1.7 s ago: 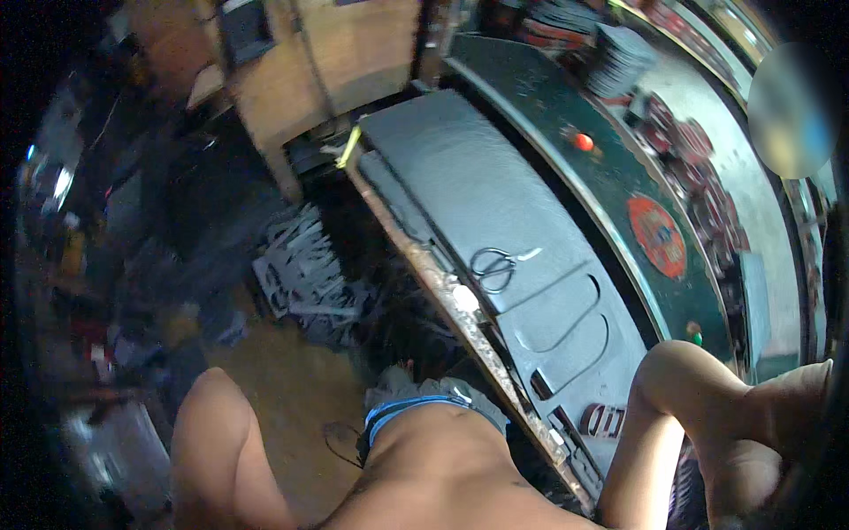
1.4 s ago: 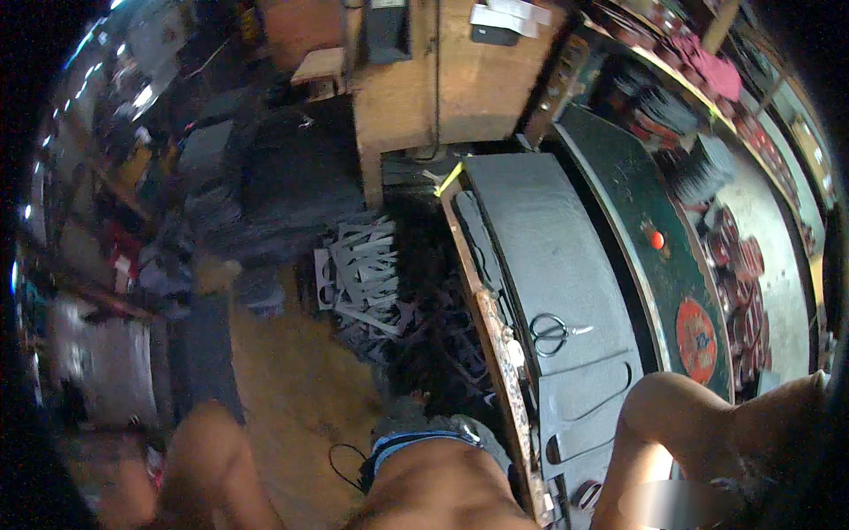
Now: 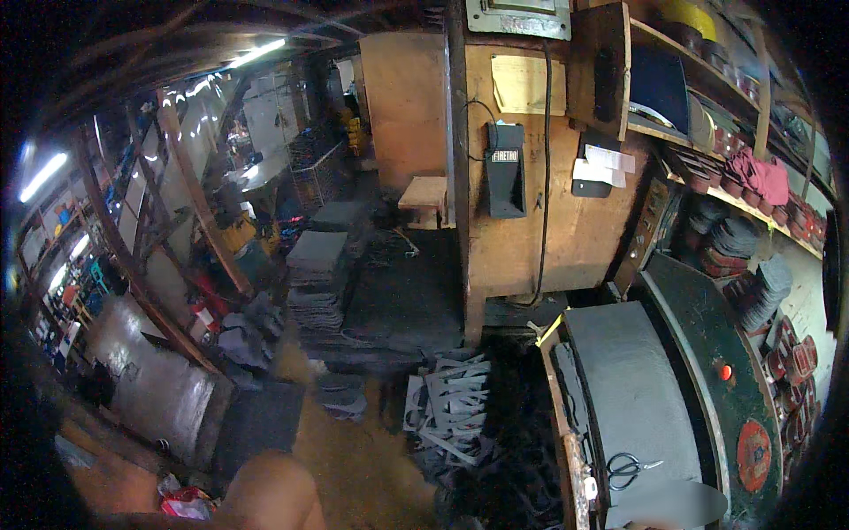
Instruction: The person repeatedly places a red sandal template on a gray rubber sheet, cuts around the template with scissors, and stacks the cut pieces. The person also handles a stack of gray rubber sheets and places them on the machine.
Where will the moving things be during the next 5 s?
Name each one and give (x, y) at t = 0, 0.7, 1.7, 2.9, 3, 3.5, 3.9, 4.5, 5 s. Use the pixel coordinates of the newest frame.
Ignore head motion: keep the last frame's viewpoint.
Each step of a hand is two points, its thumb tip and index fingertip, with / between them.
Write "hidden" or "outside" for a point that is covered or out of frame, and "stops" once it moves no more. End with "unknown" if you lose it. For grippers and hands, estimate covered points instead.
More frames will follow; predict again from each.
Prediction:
gray rubber offcut with sole-shaped holes: (650, 528) (650, 528) (650, 528) (658, 481) (615, 452) (605, 446) stops
left hand: (340, 334)/(348, 314) (306, 429)/(311, 407) (569, 362)/(585, 349) (576, 492)/(568, 465) (517, 450)/(506, 426) (407, 372)/(387, 354) (744, 447)/(749, 445) unknown

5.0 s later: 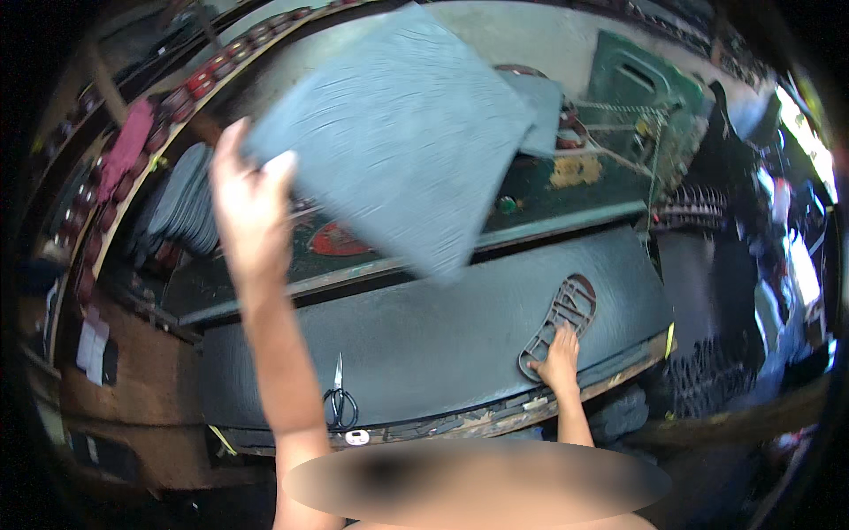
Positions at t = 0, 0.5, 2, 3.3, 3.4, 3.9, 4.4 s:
red sandal-shaped cutting die: (560, 326) (562, 326) (432, 340) (440, 346) (441, 345) (453, 341) (453, 341)
gray rubber sheet: (398, 139) (374, 382) (411, 350) (420, 356) stops
left hand: (291, 167)/(249, 131) (380, 289)/(369, 257) (387, 393)/(374, 370) (424, 408)/(421, 365) (424, 407)/(421, 365) (344, 317)/(334, 300) (236, 295)/(211, 289)
right hand: (531, 366)/(559, 326) (539, 362)/(564, 315) (443, 387)/(425, 331) (476, 396)/(461, 339) (477, 395)/(461, 338) (519, 279)/(520, 251) (554, 216)/(589, 183)

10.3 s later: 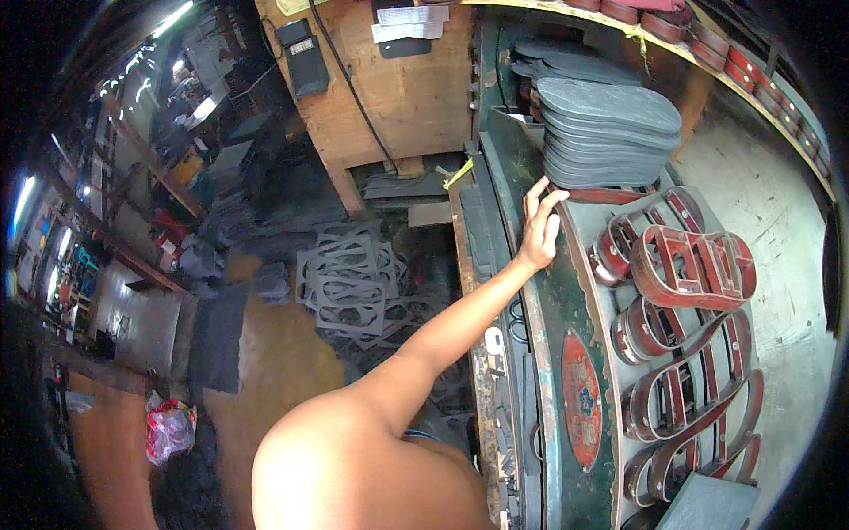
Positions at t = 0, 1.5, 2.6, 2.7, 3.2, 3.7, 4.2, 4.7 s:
red sandal-shaped cutting die: (536, 440) (536, 440) (536, 440) (536, 440) (536, 440) (536, 440) (585, 424) (594, 424)
gray rubber sheet: (531, 413) (531, 413) (531, 413) (531, 413) (531, 413) (531, 413) (572, 397) (581, 399)
sliding press tray with gray cutting mat: (512, 378) (512, 378) (558, 360) (550, 370) (536, 398) (545, 399) (527, 411) (527, 411)
left hand: (556, 217)/(563, 193) (550, 202)/(563, 182) (522, 366)/(529, 357) (513, 369)/(521, 360) (501, 356)/(513, 348) (499, 348)/(507, 339) (530, 362)/(522, 369) (566, 371)/(560, 376)

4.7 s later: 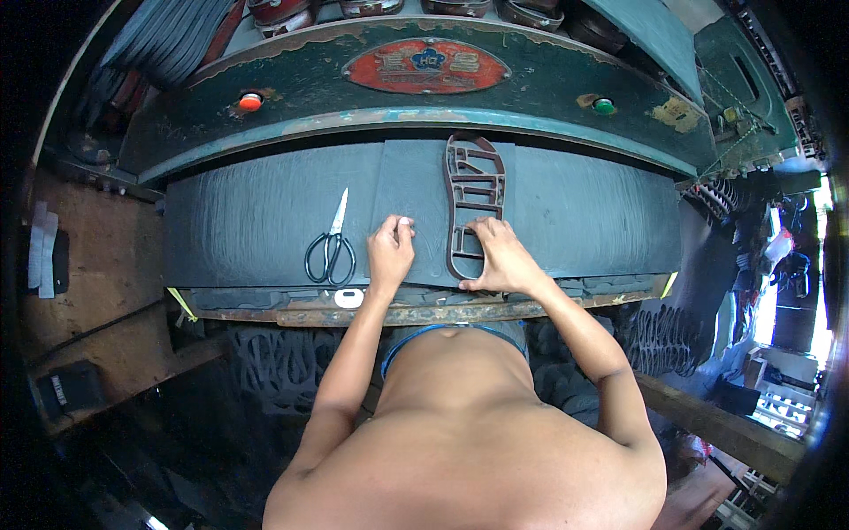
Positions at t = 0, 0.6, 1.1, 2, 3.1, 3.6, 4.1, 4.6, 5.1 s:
red sandal-shaped cutting die: (475, 201) (506, 207) (577, 200) stops
gray rubber sheet: (440, 212) (470, 217) (545, 207) stops
left hand: (405, 219)/(410, 223) (388, 211)/(400, 215) (206, 127)/(188, 118) (180, 108)/(159, 95) (174, 110)/(156, 98) (177, 117)/(166, 100) (162, 133)/(147, 114) (140, 140)/(128, 118) (108, 161)/(98, 140)
right hand: (467, 284)/(471, 225) (508, 288)/(508, 232) (609, 144)/(647, 117) (621, 110)/(665, 102) (616, 106)/(666, 92) (622, 108)/(671, 96) (639, 115)/(679, 104) (656, 125)/(693, 113) (649, 123)/(678, 104)

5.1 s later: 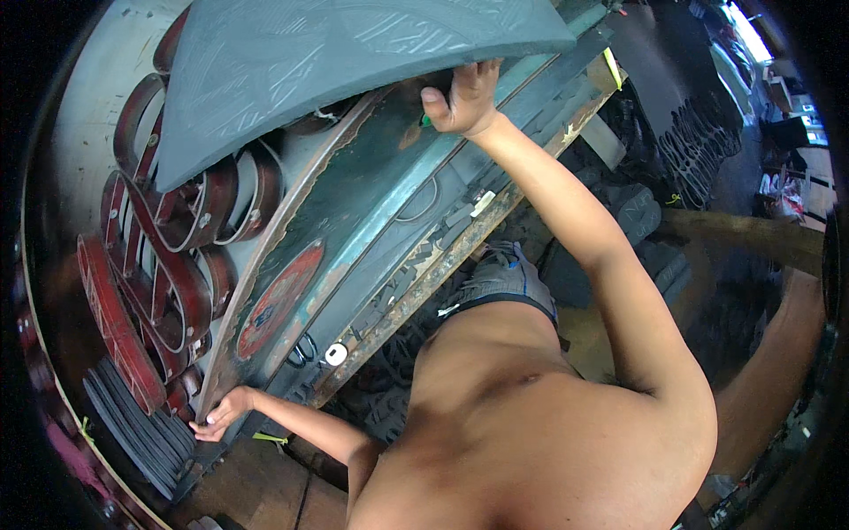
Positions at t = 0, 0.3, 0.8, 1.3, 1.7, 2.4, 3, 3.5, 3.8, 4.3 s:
red sandal-shaped cutting die: (418, 201) (418, 201) (418, 201) (418, 201) (418, 201) (418, 201) (418, 201) (404, 171) (407, 150) (409, 145)
sliding press tray with gray cutting mat: (405, 258) (405, 258) (405, 258) (405, 258) (405, 258) (378, 281) (373, 261) (330, 325) stops
left hand: (207, 425)/(189, 421) (212, 427)/(194, 426) (214, 430)/(197, 431) (212, 427)/(197, 426) (293, 390)/(278, 392) (345, 328)/(341, 320) (351, 325)/(346, 322) (408, 382)/(420, 372) (455, 357)/(474, 337) (461, 355)/(477, 341)
right hand: (414, 99)/(436, 33) (413, 100)/(443, 28) (417, 100)/(454, 36) (427, 94)/(470, 48) (469, 200)/(457, 174) (456, 240)/(444, 214) (470, 249)/(457, 222) (443, 198)/(411, 157) (455, 182)/(429, 135) (453, 175)/(430, 132)

